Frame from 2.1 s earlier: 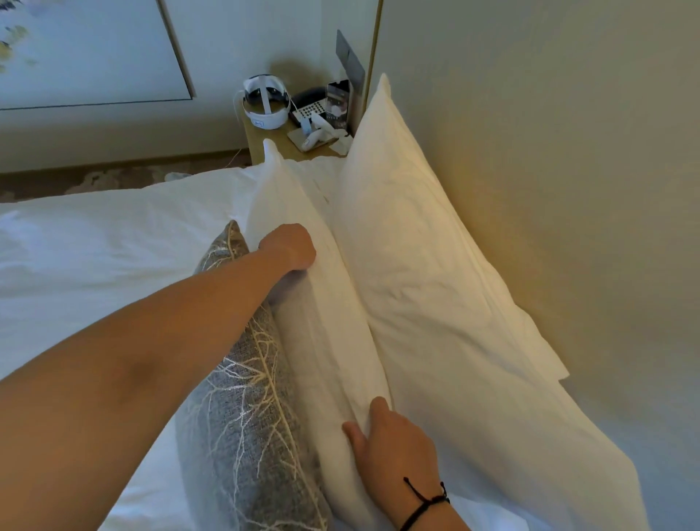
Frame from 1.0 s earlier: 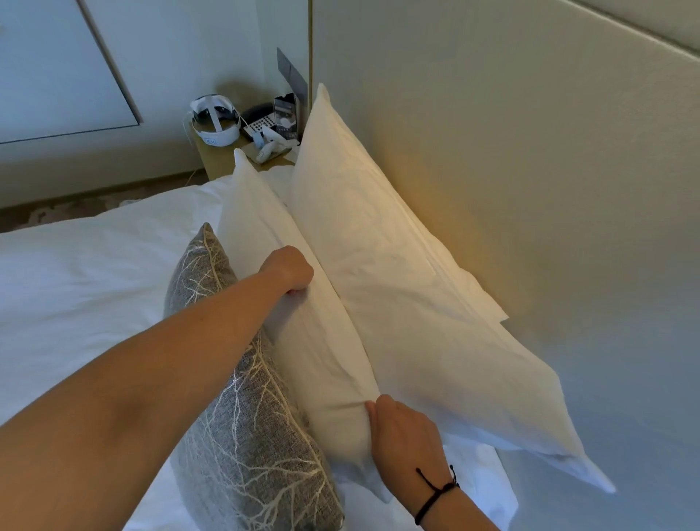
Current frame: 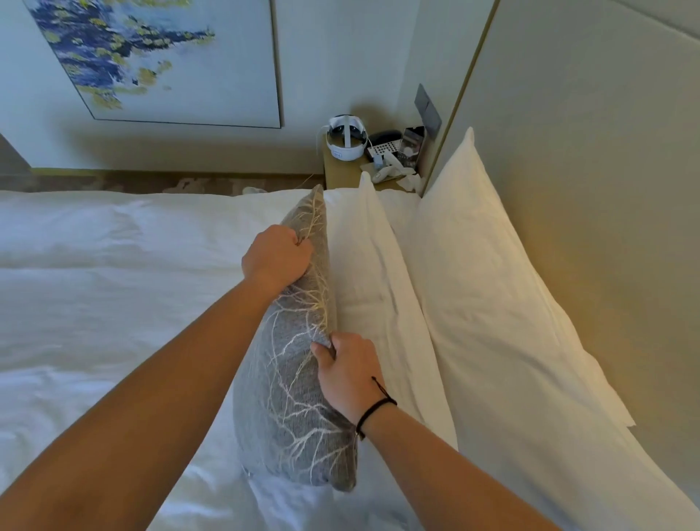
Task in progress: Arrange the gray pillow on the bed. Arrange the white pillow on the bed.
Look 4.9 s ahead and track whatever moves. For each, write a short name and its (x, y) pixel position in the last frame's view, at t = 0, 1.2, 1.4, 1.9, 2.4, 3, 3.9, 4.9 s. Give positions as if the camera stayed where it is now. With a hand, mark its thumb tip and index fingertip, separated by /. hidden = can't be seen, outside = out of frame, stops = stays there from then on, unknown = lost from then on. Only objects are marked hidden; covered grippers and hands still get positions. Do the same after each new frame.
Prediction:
gray branch-patterned cushion: (293, 345) (342, 324) (340, 318) (336, 322) (336, 322) hidden hidden hidden
small white pillow: (377, 323) (377, 323) (429, 354) (450, 410) (492, 471) hidden hidden hidden
left hand: (307, 234)/(299, 257) (343, 306)/(320, 302) (393, 355)/(343, 320) (415, 386)/(353, 336) outside unknown
right hand: (314, 339)/(332, 364) (415, 364)/(426, 363) (461, 512)/(488, 457) outside outside unknown

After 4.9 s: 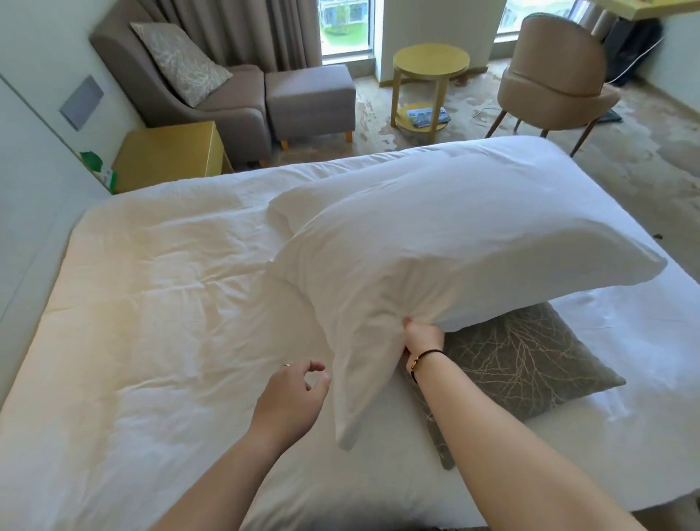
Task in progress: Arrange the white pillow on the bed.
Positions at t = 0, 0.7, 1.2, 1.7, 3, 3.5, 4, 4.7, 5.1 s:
large white pillow: (459, 246) (303, 276) (315, 299) (340, 302) (101, 338) (87, 370) (99, 367) (58, 388) (17, 403)
left hand: (327, 374)/(325, 369) (235, 304)/(244, 283) (255, 369)/(241, 314) (231, 357)/(238, 360) (116, 333)/(122, 341) (53, 416)/(48, 439) (95, 415)/(85, 436) outside outside
right hand: (400, 321)/(402, 326) (255, 290)/(248, 302) (344, 320)/(334, 276) (350, 316)/(356, 299) (128, 279)/(134, 280) (67, 310)/(63, 317) (96, 329)/(69, 327) (35, 300)/(50, 303) (23, 319)/(35, 319)

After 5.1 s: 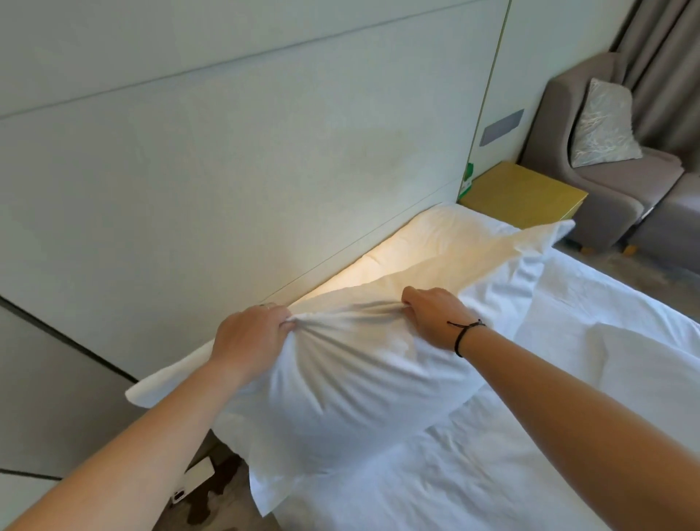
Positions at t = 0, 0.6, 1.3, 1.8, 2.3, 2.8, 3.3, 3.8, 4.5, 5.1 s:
large white pillow: (366, 361) (363, 365) (378, 278) (383, 278) (370, 270) (351, 249) stops
small white pillow: (656, 378) (656, 378) (656, 378) (656, 378) (656, 378) (656, 378) (656, 378) outside (614, 505) (586, 494)
left hand: (290, 315)/(283, 329) (287, 285)/(270, 296) (290, 227)/(282, 217) (277, 245)/(259, 252) (292, 252)/(286, 229) (483, 428)/(484, 409) (613, 471)/(632, 433) (657, 482)/(649, 482) (446, 399)/(418, 403) (466, 429)/(495, 409)
right hand: (409, 306)/(413, 311) (377, 274)/(386, 284) (372, 179)/(383, 168) (347, 235)/(370, 228) (387, 311)/(406, 303) (590, 522)/(632, 523) outside outside (504, 466)/(539, 426) (588, 501)/(617, 472)

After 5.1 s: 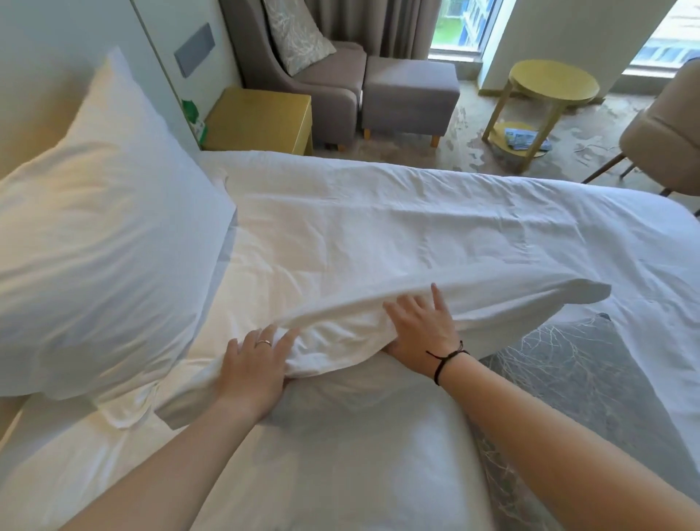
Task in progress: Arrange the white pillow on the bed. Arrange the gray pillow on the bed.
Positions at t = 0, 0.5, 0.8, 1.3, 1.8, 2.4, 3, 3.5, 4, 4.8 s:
small white pillow: (388, 334) (395, 347) (392, 331) (309, 249) (234, 277) (226, 283) stops
gray branch-patterned cushion: (585, 422) (585, 422) (585, 422) (585, 422) (585, 422) (585, 422) (585, 422) (585, 422) (558, 406) (312, 319)
left hand: (275, 363)/(292, 328) (275, 378)/(283, 380) (255, 356)/(265, 352) (155, 136)/(123, 99) (112, 351)/(102, 358) (84, 357)/(71, 349) (378, 397)/(378, 382) (414, 426)/(414, 413) (386, 413)/(386, 401) (263, 390)/(251, 339)
right hand: (376, 345)/(385, 308) (419, 336)/(411, 339) (417, 325)/(409, 325) (250, 148)/(262, 152) (139, 303)/(172, 268) (210, 336)/(226, 305) (502, 460)/(542, 432) (512, 487)/(536, 451) (532, 442)/(520, 439) (256, 366)/(297, 279)

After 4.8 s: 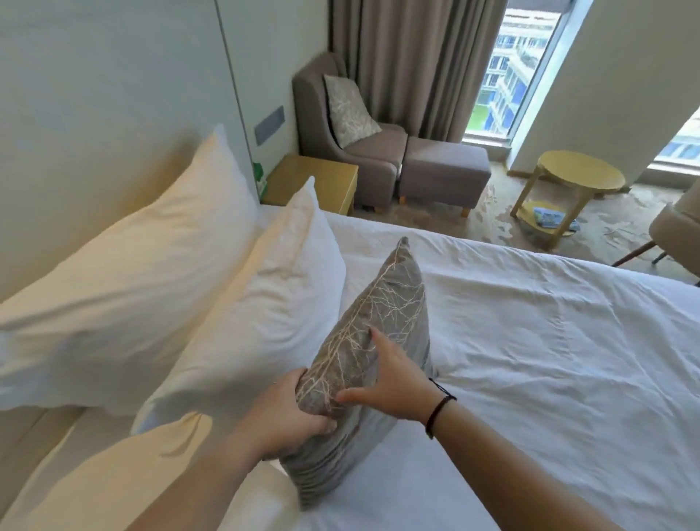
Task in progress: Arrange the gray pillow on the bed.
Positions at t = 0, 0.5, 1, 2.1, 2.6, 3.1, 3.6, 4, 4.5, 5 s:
large white pillow: (142, 296) (142, 296) (142, 296) (142, 296) (142, 296) (153, 286) (166, 287) (139, 286) (119, 292) (117, 292)
small white pillow: (257, 323) (257, 323) (257, 323) (270, 317) (268, 306) stops
gray branch-patterned cushion: (366, 367) (375, 371) (338, 284) (321, 275) stops
left hand: (337, 423)/(324, 376) (341, 399)/(325, 402) (298, 318)/(288, 314) (148, 398)/(145, 405) outside (7, 309)/(7, 321) (29, 314)/(3, 337) (11, 288)/outside outside outside
right hand: (333, 400)/(364, 328) (378, 319)/(379, 327) (305, 272)/(307, 256) (220, 313)/(231, 274) (134, 324)/(137, 301) (129, 268)/(119, 246) (123, 242)/(120, 246) (117, 217)/(111, 219) (89, 247)/(97, 216) (105, 278)/(144, 249)

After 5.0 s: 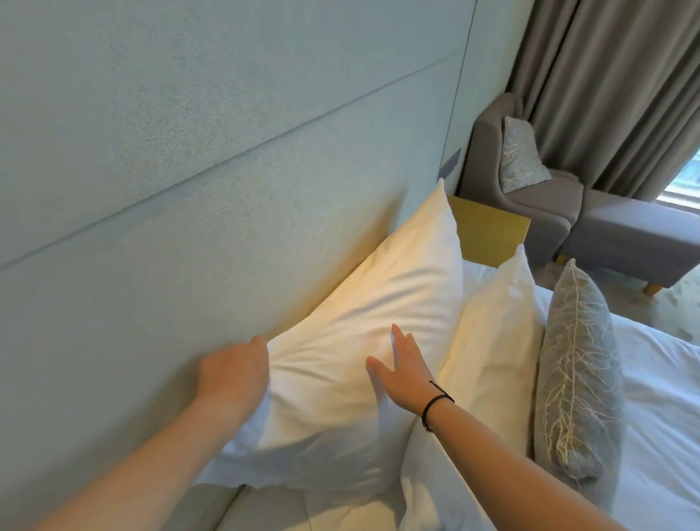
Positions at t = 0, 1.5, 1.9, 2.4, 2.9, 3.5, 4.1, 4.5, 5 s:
large white pillow: (355, 361) (387, 313) (365, 335) (354, 361) (367, 379) stops
small white pillow: (481, 389) (481, 389) (481, 389) (481, 389) (481, 389) (466, 408) (463, 425) (444, 427) (450, 430)
left hand: (257, 353)/(256, 355) (370, 246)/(365, 245) (295, 326)/(291, 321) (195, 388)/(227, 376) (278, 451)/(290, 442) (448, 471)/(430, 477) (421, 526)/outside (375, 506)/(359, 525) (420, 438)/(424, 440)
right hand: (368, 357)/(395, 324) (381, 337)/(409, 323) (366, 359)/(396, 337) (335, 402)/(360, 364) (430, 490)/(450, 445) (493, 505)/(510, 486) (465, 525)/(503, 507) (447, 502)/(484, 464) (552, 410)/(578, 378)

